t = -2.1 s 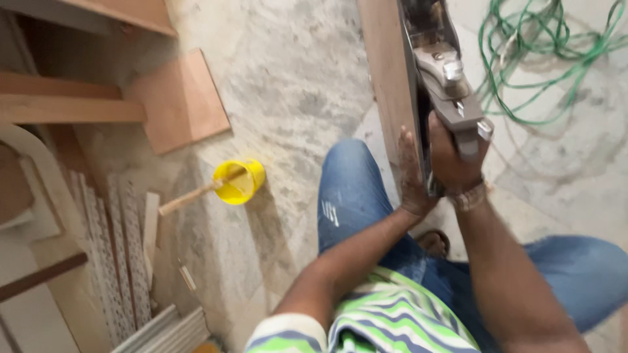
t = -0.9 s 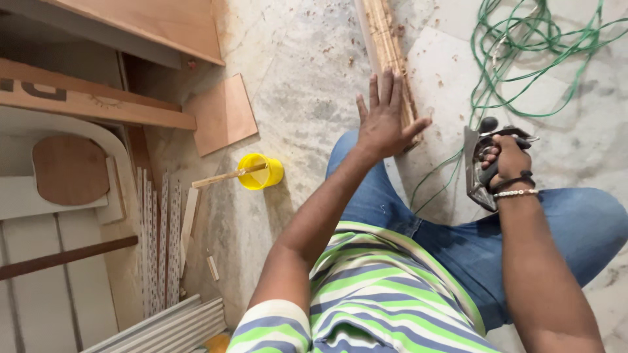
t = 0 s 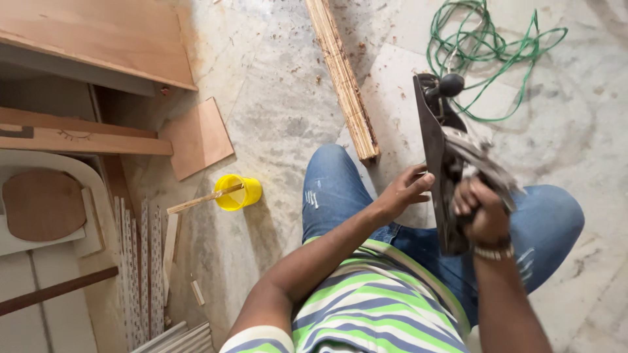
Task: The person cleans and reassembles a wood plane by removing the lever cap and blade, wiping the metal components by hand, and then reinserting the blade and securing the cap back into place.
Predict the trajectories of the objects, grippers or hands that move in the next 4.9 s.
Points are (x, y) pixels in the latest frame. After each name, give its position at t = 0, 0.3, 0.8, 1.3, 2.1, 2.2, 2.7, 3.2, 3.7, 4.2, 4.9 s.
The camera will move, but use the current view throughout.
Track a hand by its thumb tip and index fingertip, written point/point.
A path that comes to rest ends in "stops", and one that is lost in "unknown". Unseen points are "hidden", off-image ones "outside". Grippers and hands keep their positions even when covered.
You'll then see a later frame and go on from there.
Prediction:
dark metal hand plane body: (444, 162) (432, 141) (426, 170) (422, 166) (381, 161) (388, 156) (426, 172) (483, 192) (472, 191) (412, 178) (379, 234)
silver lever cap with screw knob: (471, 152) (469, 149) hidden hidden (412, 162) (421, 164) (459, 190) (515, 214) (508, 206) (459, 170) (404, 232)
flat slotted plane blade: (486, 176) (476, 170) (433, 202) (430, 206) (420, 183) (428, 187) (457, 209) (511, 230) (508, 220) (468, 184) (407, 240)
left hand: (429, 172)/(436, 168) (443, 149)/(449, 143) (437, 191)/(419, 161) (426, 190)/(421, 169) (381, 146)/(407, 153) (389, 155)/(408, 151) (432, 186)/(437, 168) (496, 221)/(486, 178) (488, 199)/(484, 186) (414, 169)/(432, 162) (380, 224)/(384, 218)
right hand: (478, 183)/(475, 195) (484, 205)/(464, 184) (437, 175)/(431, 174) (444, 176)/(446, 192) (430, 169)/(426, 166) (442, 171)/(432, 167) (463, 208)/(459, 180) (581, 256)/(591, 246) outside (606, 307)/(609, 301) (460, 214)/(450, 201)

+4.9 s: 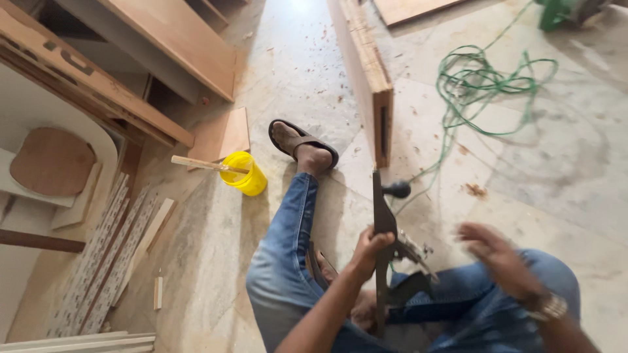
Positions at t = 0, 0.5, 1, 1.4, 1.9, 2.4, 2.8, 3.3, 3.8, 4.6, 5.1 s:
dark metal hand plane body: (385, 245) (377, 238) (383, 232) (378, 228) (375, 227) (376, 225) (377, 231) (381, 233) (378, 227) (361, 237) (356, 235)
silver lever cap with screw knob: (412, 249) (393, 231) hidden hidden hidden hidden hidden hidden hidden (372, 227) (369, 227)
flat slotted plane blade: (413, 259) (399, 249) hidden hidden hidden hidden hidden hidden hidden (382, 243) (381, 241)
left hand: (389, 235)/(392, 231) (382, 231)/(388, 240) (384, 230)/(390, 237) (382, 225)/(386, 236) (379, 224)/(383, 235) (378, 221)/(385, 234) (378, 225)/(387, 237) (381, 227)/(389, 240) (379, 219)/(388, 235) (358, 217)/(369, 230) (357, 213)/(366, 228)
right hand: (474, 246)/(464, 231) (395, 230)/(391, 249) (395, 236)/(388, 242) (399, 236)/(393, 248) (397, 238)/(390, 247) (394, 231)/(388, 244) (392, 231)/(386, 246) (394, 229)/(390, 244) (393, 224)/(391, 241) (382, 229)/(377, 237) (378, 222)/(377, 237)

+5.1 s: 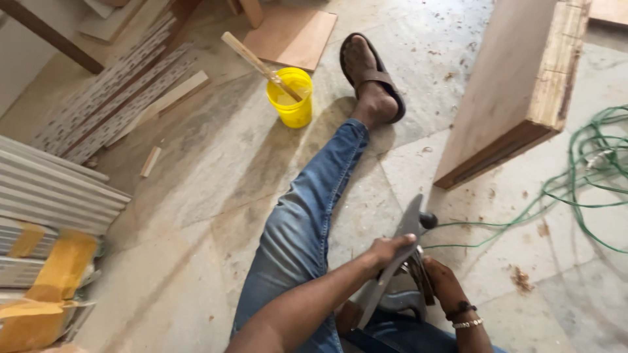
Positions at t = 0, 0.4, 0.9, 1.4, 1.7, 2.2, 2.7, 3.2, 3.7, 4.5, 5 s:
dark metal hand plane body: (397, 255) (400, 247) (411, 255) (408, 248) (423, 245) (421, 241) (418, 241) (424, 243) (429, 243) (427, 247) (414, 235)
silver lever cap with screw knob: (422, 263) (420, 262) (426, 265) (454, 258) (450, 265) (447, 260) stops
flat slotted plane blade: (420, 278) (418, 275) (428, 284) (432, 269) (437, 284) (438, 271) (439, 265) (443, 264) (450, 268) (451, 265) (461, 265)
left hand: (413, 236)/(410, 254) (416, 235)/(407, 245) (420, 241)/(418, 258) (414, 229)/(416, 250) (423, 241)/(436, 261) (423, 234)/(427, 245) (418, 233)/(424, 249) (433, 264)/(428, 254) (435, 266)/(429, 251) (433, 271)/(425, 256) (420, 253)/(408, 232)
right hand: (427, 257)/(415, 269) (424, 262)/(415, 265) (435, 257)/(424, 266) (466, 269)/(463, 267) (459, 277)/(465, 272) (432, 279)/(436, 259) (441, 277)/(445, 257) (445, 280)/(446, 265) (449, 276)/(451, 258) (457, 275)/(457, 264) (468, 275)/(464, 268)

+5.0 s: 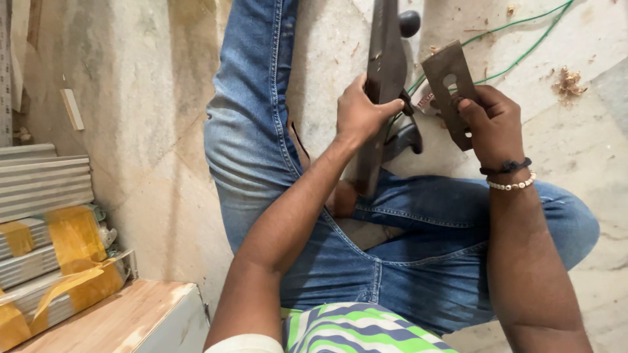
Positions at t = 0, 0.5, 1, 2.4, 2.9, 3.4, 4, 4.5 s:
dark metal hand plane body: (387, 83) (389, 70) (395, 69) stops
flat slotted plane blade: (452, 93) (451, 90) (433, 106) (420, 107) (427, 104) (428, 103) (445, 94) (432, 103)
left hand: (400, 101)/(379, 79) (393, 82)/(382, 49) (421, 88)/(416, 82) (413, 77)/(413, 77) (397, 75)/(396, 67) (408, 76)/(408, 73) (414, 83)/(416, 68) (411, 86)/(412, 75)
right hand: (464, 102)/(457, 95) (457, 104)/(452, 95) (439, 117)/(434, 107) (429, 120)/(427, 111) (432, 115)/(430, 106) (437, 111)/(437, 104) (451, 105)/(450, 101) (437, 110)/(440, 108)

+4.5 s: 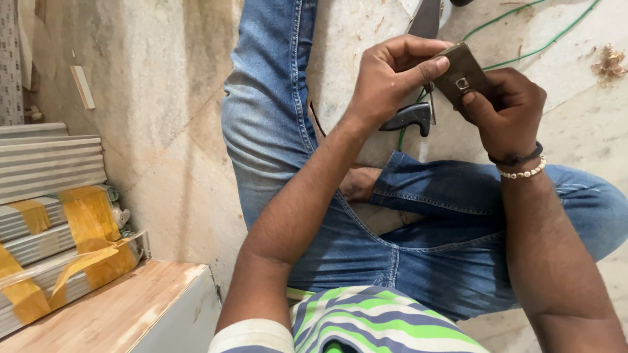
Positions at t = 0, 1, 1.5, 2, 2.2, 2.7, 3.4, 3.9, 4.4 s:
flat slotted plane blade: (463, 83) (496, 69) (425, 123) (437, 114) (440, 113) (451, 109) (455, 106) (458, 122) (445, 123)
left hand: (441, 65)/(444, 52) (425, 54)/(443, 69) (443, 72)/(446, 87) (440, 68)/(458, 61) (447, 73)/(457, 67) (440, 62)/(466, 60) (441, 70)/(462, 56) (456, 83)/(471, 75) (457, 92)/(447, 103)
right hand: (468, 91)/(471, 90) (495, 84)/(498, 80) (421, 139)/(419, 124) (433, 129)/(433, 113) (437, 130)/(439, 115) (448, 124)/(447, 109) (450, 122)/(449, 105) (446, 124)/(431, 127) (430, 133)/(426, 144)

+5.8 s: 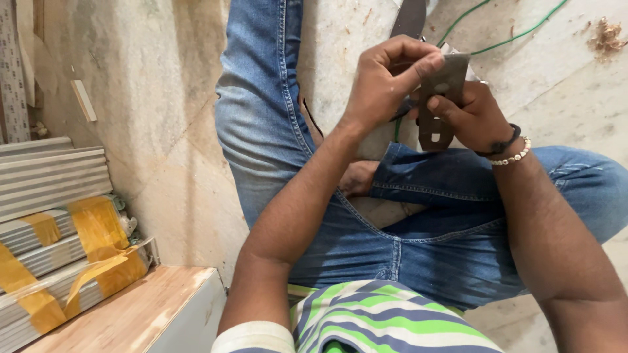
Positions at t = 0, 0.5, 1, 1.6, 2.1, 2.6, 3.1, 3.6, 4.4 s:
flat slotted plane blade: (441, 100) (443, 95) (441, 96) (443, 95) (440, 99) (441, 95) (429, 105) (436, 99) (394, 89)
left hand: (437, 64)/(436, 56) (424, 68)/(427, 60) (414, 69)/(423, 63) (424, 59)/(428, 56) (444, 74)/(436, 70) (428, 62)/(432, 60) (452, 79)/(459, 71) (429, 57)/(458, 62) (388, 33)/(412, 50)
right hand: (431, 100)/(418, 101) (431, 97)/(423, 103) (428, 99)/(421, 104) (431, 96)/(423, 92) (427, 100)/(422, 110) (429, 97)/(423, 106) (424, 104)/(420, 105) (430, 100)/(425, 100) (459, 82)/(473, 65)

